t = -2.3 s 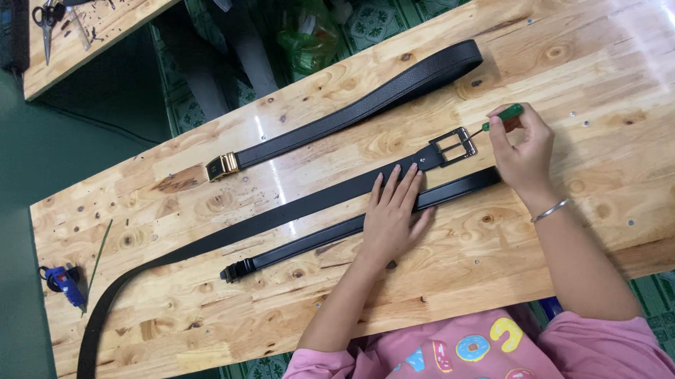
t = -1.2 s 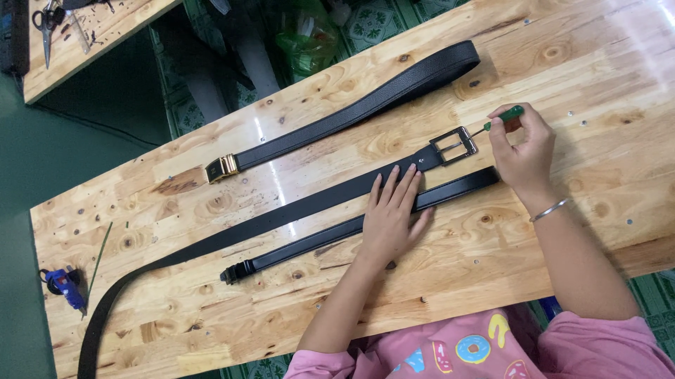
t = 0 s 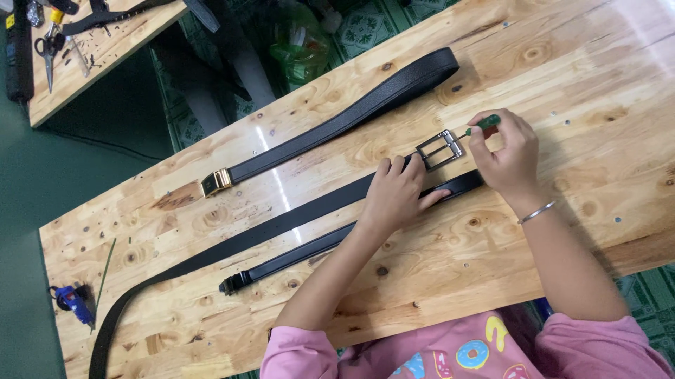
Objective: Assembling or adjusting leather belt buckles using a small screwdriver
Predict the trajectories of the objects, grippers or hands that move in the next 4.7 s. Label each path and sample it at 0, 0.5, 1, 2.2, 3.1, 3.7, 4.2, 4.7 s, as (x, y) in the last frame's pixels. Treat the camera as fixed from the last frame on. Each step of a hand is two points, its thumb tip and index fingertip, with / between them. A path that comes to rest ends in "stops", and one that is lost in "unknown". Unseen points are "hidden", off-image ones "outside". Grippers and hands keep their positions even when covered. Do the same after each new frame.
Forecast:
green-handled screwdriver: (480, 126) (476, 129) (473, 131) (467, 136) (490, 119) stops
long black belt with silver pin buckle: (274, 226) (274, 227) (273, 229) (257, 235) stops
left hand: (446, 194)/(419, 164) (445, 194)/(416, 166) (445, 195)/(416, 166) (431, 209)/(417, 165) outside/(390, 368) outside outside outside
right hand: (476, 125)/(473, 127) (471, 128)/(467, 130) (470, 131)/(467, 133) (463, 137)/(456, 138) (503, 112)/(493, 111) stops

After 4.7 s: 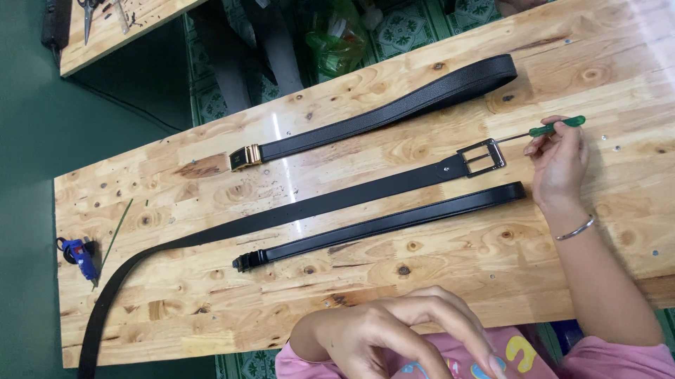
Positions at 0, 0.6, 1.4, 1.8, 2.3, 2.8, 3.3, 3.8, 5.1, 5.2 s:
green-handled screwdriver: (544, 130) (543, 131) (542, 131) (543, 130) (544, 131) (543, 131) (543, 131) (544, 131) (484, 167) (485, 167)
left hand: outside outside outside outside outside/(424, 367) (405, 377)/outside outside outside outside outside
right hand: (558, 126)/(548, 122) (558, 126)/(547, 124) (557, 125)/(547, 124) (556, 125)/(548, 122) (559, 127)/(547, 125) (559, 126)/(548, 124) (558, 127)/(549, 125) (559, 127)/(549, 123) (485, 171)/(480, 161) (485, 170)/(480, 161)

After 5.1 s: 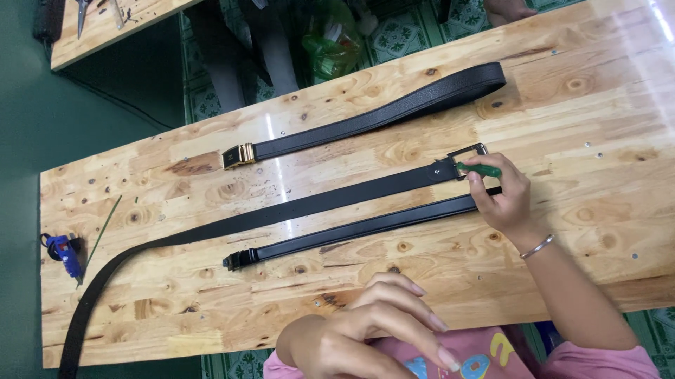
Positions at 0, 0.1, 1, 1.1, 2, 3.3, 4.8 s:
left hand: outside outside outside outside outside outside (432, 184)/(410, 175)
right hand: (474, 172)/(469, 163) (474, 171)/(470, 162) (475, 170)/(469, 162) (475, 171)/(470, 162) (475, 171)/(469, 163) (474, 170)/(468, 162) (458, 167)/(456, 166)

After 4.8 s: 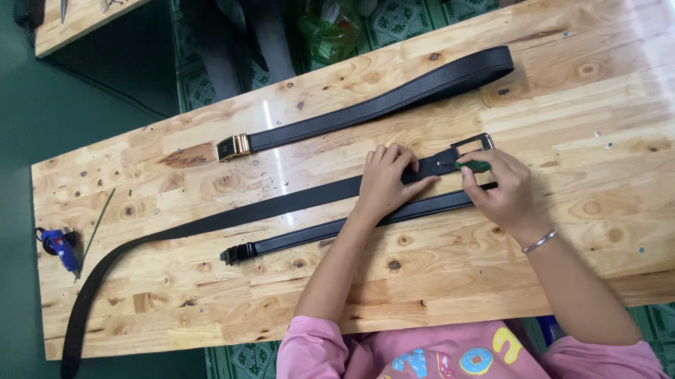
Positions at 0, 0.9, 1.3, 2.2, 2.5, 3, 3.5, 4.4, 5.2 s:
green-handled screwdriver: (468, 165) (474, 165) (555, 120) (498, 71) (498, 80) (500, 98) (497, 100) (326, 335) (282, 308)
long black belt with silver pin buckle: (276, 206) (248, 214) stops
left hand: (434, 180)/(411, 170) (336, 139)/(331, 113) (334, 125)/(342, 118) (339, 109)/(344, 111) (340, 117)/(345, 114) (343, 129)/(348, 111) (344, 130)/(341, 109) (339, 115)/(345, 110) (341, 121)/(344, 111)
right hand: (462, 163)/(460, 162) (472, 165)/(466, 164) (561, 123)/(556, 115) (506, 99)/(501, 77) (500, 106)/(496, 85) (500, 108)/(494, 91) (496, 110)/(490, 95) (309, 364)/(293, 324) (279, 335)/(281, 339)

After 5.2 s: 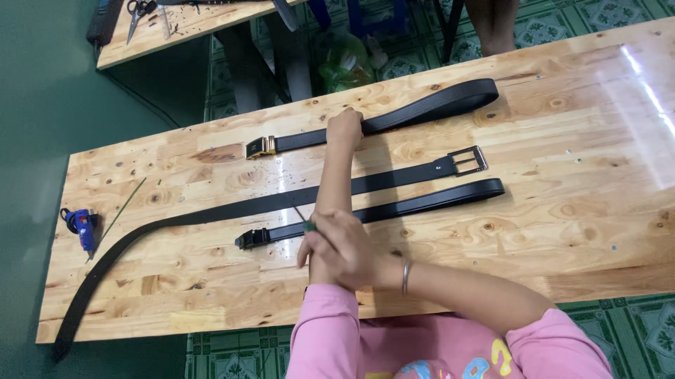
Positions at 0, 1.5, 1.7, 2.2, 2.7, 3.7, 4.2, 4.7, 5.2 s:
green-handled screwdriver: (309, 224) (341, 168) (423, 109) (491, 116) (483, 127) (493, 123) (499, 121) (501, 123) (510, 125)
long black belt with silver pin buckle: (266, 203) (266, 203) (266, 203) (267, 203) (282, 200) stops
left hand: (354, 132)/(357, 124) (397, 127)/(382, 81) (404, 150)/(405, 104) (450, 172)/(450, 154) (450, 170)/(448, 150) (449, 170)/(450, 158) (447, 170)/(448, 163) (447, 171)/(444, 166) (445, 172)/(442, 167)
right hand: (308, 235)/(302, 260) (344, 179)/(322, 177) (418, 118)/(411, 124) (494, 128)/(484, 115) (487, 134)/(476, 125) (498, 132)/(487, 122) (503, 128)/(493, 120) (503, 129)/(494, 121) (518, 123)/(502, 118)

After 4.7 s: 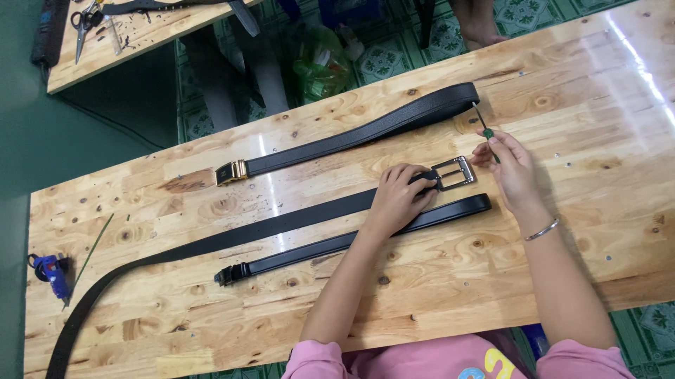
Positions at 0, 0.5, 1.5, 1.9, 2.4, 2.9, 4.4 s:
green-handled screwdriver: (488, 134) (498, 136) (467, 158) (470, 158) (470, 158) (470, 160) (469, 195)
long black belt with silver pin buckle: (262, 228) (261, 229) (278, 225) (280, 224) (276, 223) (271, 225) (271, 227)
right hand: (491, 140)/(480, 131) (507, 135)/(489, 128) (466, 150)/(463, 151) (472, 149)/(466, 153) (473, 148)/(467, 152) (474, 150)/(469, 156) (467, 196)/(467, 192)

